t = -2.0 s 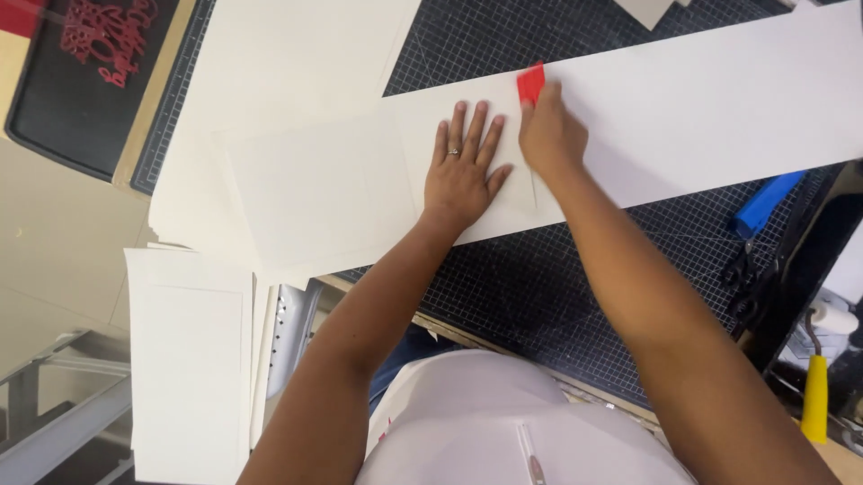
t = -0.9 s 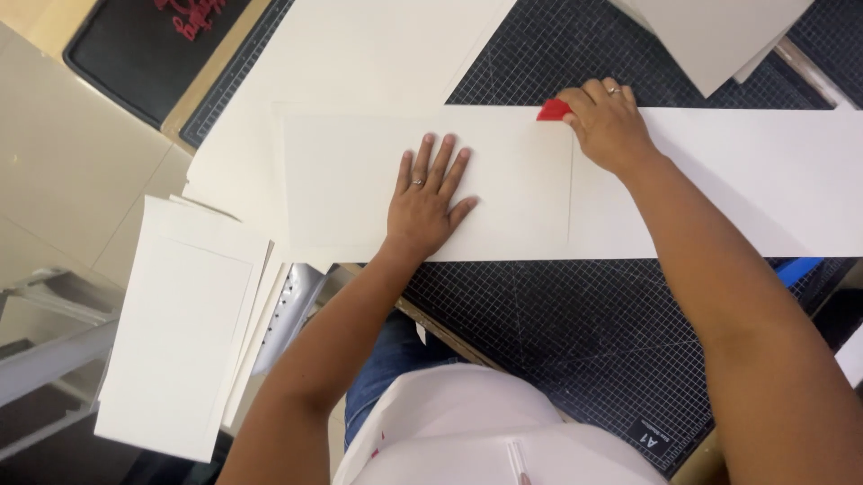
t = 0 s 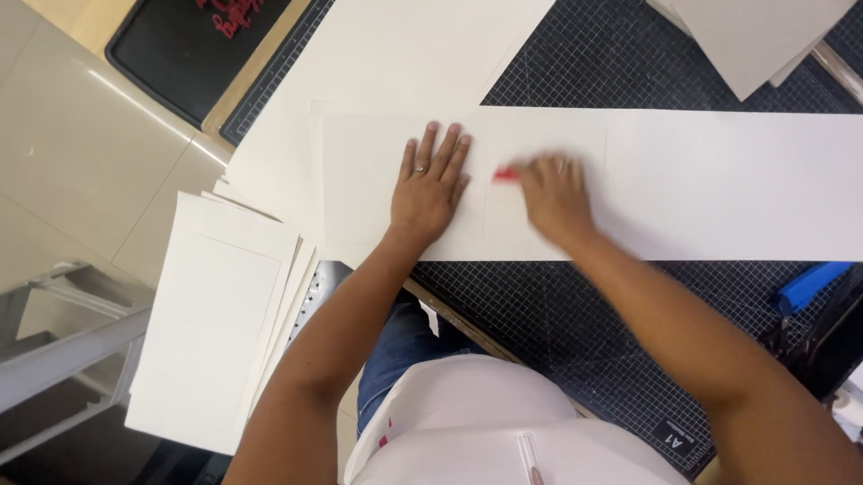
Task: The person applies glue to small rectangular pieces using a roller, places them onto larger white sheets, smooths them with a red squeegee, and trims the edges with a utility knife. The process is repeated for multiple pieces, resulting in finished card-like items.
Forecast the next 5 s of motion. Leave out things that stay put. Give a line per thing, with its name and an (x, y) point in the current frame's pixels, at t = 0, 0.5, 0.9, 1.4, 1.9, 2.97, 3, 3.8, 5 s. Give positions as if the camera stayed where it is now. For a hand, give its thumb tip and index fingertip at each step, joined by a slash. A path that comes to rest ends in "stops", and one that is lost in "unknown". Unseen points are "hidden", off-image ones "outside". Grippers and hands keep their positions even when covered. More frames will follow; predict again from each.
red squeegee: (507, 175) (488, 236) (500, 247) (602, 236) (570, 152) (499, 223) (495, 209) (488, 222) (496, 153)
left hand: (466, 178)/(467, 138) (466, 178)/(468, 140) (465, 180)/(467, 140) (488, 173)/(487, 131) (494, 182)/(491, 139) (470, 171)/(464, 129) (469, 171)/(464, 129) (464, 171)/(464, 130) (449, 172)/(444, 125)
right hand: (523, 181)/(513, 171) (507, 242)/(495, 235) (524, 253)/(510, 243) (613, 246)/(613, 231) (581, 161)/(585, 160) (513, 215)/(505, 213) (512, 209)/(504, 208) (502, 226)/(497, 222) (501, 181)/(513, 161)

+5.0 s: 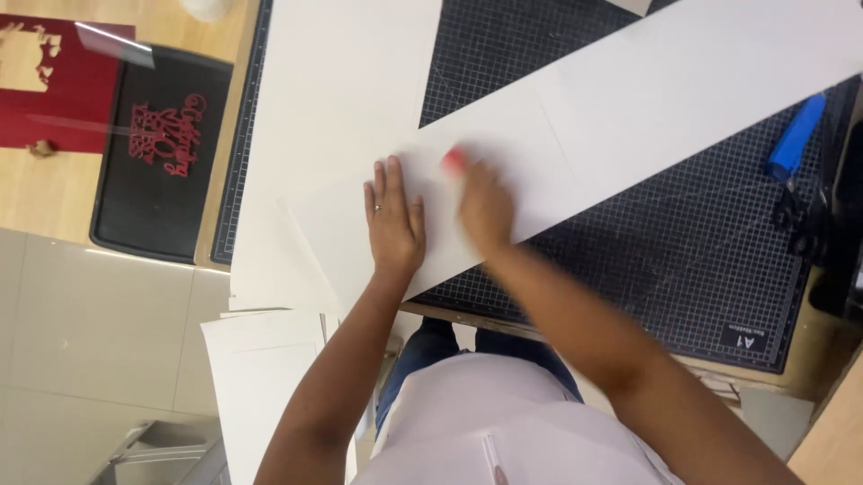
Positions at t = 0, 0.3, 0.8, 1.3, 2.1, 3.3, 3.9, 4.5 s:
red squeegee: (454, 160) (562, 147) (644, 158) (773, 241) (780, 263) stops
blue utility knife: (797, 135) (797, 135) (797, 135) (797, 135) (797, 135) (797, 135) (814, 144) (598, 176)
long white paper sheet: (607, 115) (607, 115) (607, 115) (607, 115) (588, 118) (654, 78) (620, 73) (641, 92)
white card with grey board panels: (438, 202) (438, 202) (438, 202) (449, 237) (392, 324) (449, 271) (454, 229) (447, 253)
left hand: (419, 198)/(395, 161) (425, 202)/(415, 166) (431, 201)/(416, 165) (514, 300)/(480, 230) (366, 373)/(383, 328) (376, 281)/(378, 275) (426, 187)/(411, 150) (554, 220)/(544, 178)
right hand: (469, 183)/(471, 161) (567, 175)/(577, 142) (647, 182)/(665, 153) (762, 238)/(800, 222) (761, 111)/(758, 103) unknown

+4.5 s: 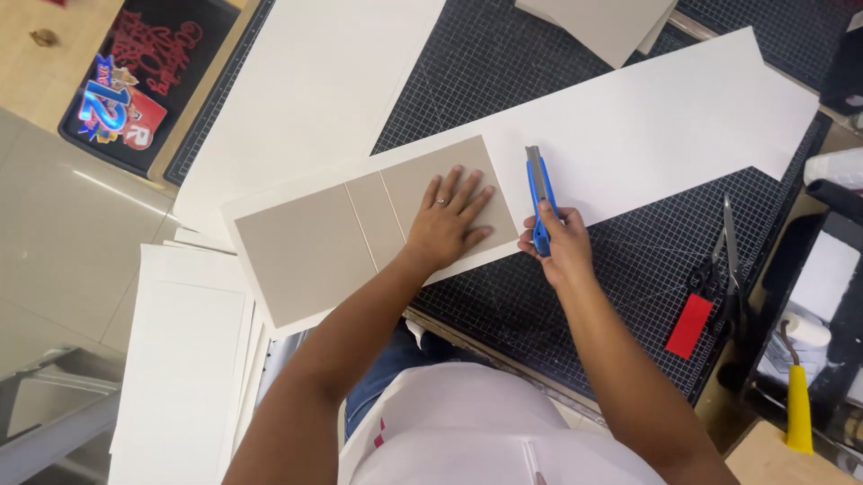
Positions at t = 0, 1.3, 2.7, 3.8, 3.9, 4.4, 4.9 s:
blue utility knife: (541, 199) (503, 158) (551, 293) hidden hidden (685, 261) (685, 261)
long white paper sheet: (607, 148) (607, 148) (607, 148) (607, 148) (607, 148) (578, 149) (527, 176)
white card with grey board panels: (374, 226) (374, 226) (374, 226) (380, 231) (354, 244) (197, 362) (174, 369)
left hand: (491, 229)/(492, 188) (464, 157)/(529, 122) (463, 149)/(531, 120) (268, 305)/(271, 289) (235, 332)/(240, 313) (156, 472)/(160, 473) (180, 355)/(126, 350)
right hand: (543, 203)/(549, 209) (504, 175)/(512, 146) (557, 323)/(558, 284) unknown

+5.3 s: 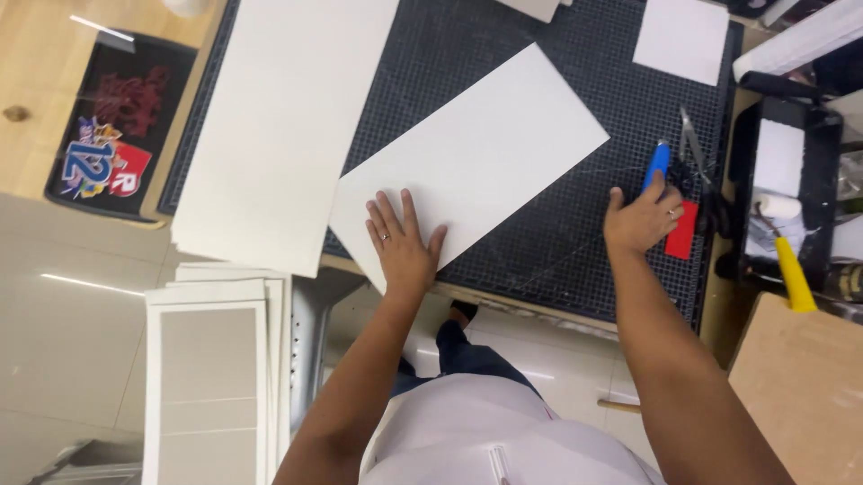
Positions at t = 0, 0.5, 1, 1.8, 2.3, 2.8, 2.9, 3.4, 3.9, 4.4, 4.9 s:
blue utility knife: (657, 167) (713, 151) (706, 120) (693, 135) stops
long white paper sheet: (469, 168) (528, 186) (532, 177) stops
square grey board: (531, 8) (531, 8) (531, 8) outside outside (477, 14) (477, 16) (481, 19) (484, 33) (532, 78) (787, 427)
narrow grey board strip: hidden hidden hidden outside outside outside outside outside outside (695, 275) outside
left hand: (446, 229)/(403, 193) (475, 198)/(479, 149) (480, 179)/(483, 133) (467, 94)/(467, 82) (448, 46)/(432, 42) (442, 64)/(425, 55) (442, 65)/(425, 55) (445, 65)/(426, 53) (443, 72)/(428, 56) (471, 123)/(457, 109) (725, 422)/(705, 395)
right hand: (612, 191)/(657, 170) (708, 154)/(727, 143) (694, 139)/(729, 107) (544, 12)/(544, 27) (557, 6)/(574, 21) outside outside outside (593, 23)/(610, 31) (644, 327)/(649, 311) outside

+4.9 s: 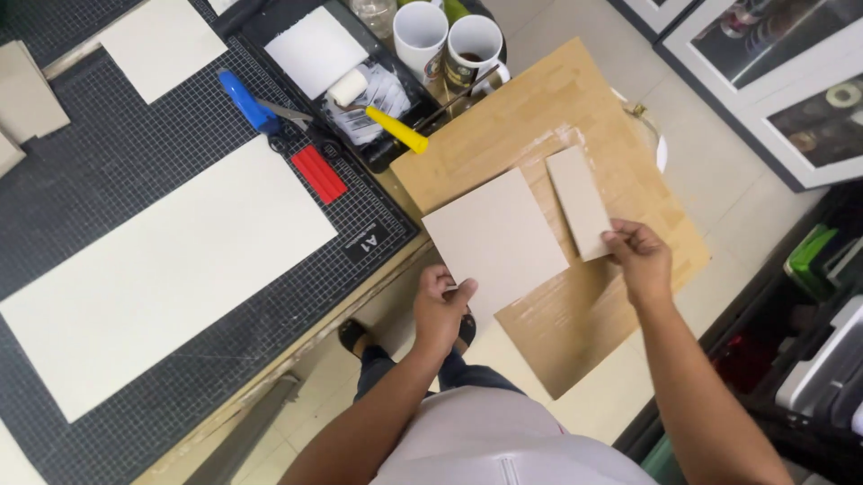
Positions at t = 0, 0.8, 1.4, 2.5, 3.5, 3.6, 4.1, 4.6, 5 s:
square grey board: (495, 242) (514, 236) (517, 239) (499, 254) stops
glue roller with yellow handle: (379, 116) (379, 116) (379, 116) (377, 118) (380, 100) (372, 81) (386, 104) (388, 121) (358, 89)
left hand: (470, 280)/(450, 271) (490, 274)/(449, 245) (496, 280)/(456, 251) (384, 206)/(380, 183) (382, 182)/(384, 173) (381, 182)/(383, 172) (375, 183)/(378, 169) (370, 193)/(375, 173) (369, 192)/(376, 175)
right hand: (607, 231)/(612, 220) (603, 229)/(606, 217) (605, 228)/(609, 216) (401, 139)/(398, 107) (369, 102)/(368, 101) (358, 83)/(359, 81) (371, 99)/(377, 97) (374, 99)/(383, 102) (358, 98)/(357, 90)

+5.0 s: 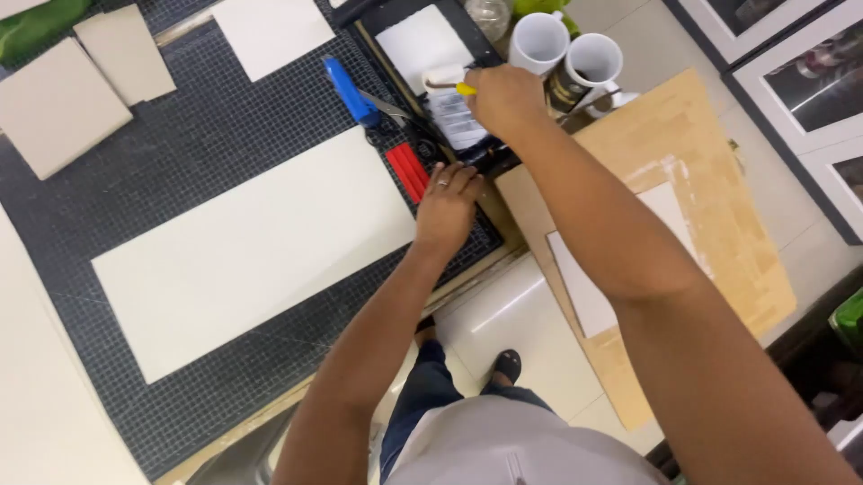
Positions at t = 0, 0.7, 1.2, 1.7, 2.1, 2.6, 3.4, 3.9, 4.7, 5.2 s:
square grey board: (583, 280) (622, 267) (620, 271) (620, 267) (624, 268) (624, 270) (617, 272) stops
glue roller with yellow handle: (461, 88) (737, 276) (683, 221) (692, 212) (704, 225) (769, 327) (680, 235) (720, 276) (677, 263) (666, 261)
left hand: (469, 195)/(480, 179) (615, 315)/(551, 292) (620, 312)/(565, 293) (614, 310)/(561, 292) (616, 310)/(564, 292) (617, 311)/(563, 292) (615, 309)/(563, 290) (609, 309)/(557, 291) (606, 321)/(560, 294) (602, 318)/(556, 293)
right hand: (481, 100)/(478, 92) (757, 314)/(757, 292) (699, 258)/(699, 239) (709, 250)/(705, 229) (727, 258)/(723, 238) (791, 363)/(786, 340) (702, 268)/(699, 247) (742, 302)/(737, 279) (694, 297)/(690, 276) (685, 297)/(681, 273)

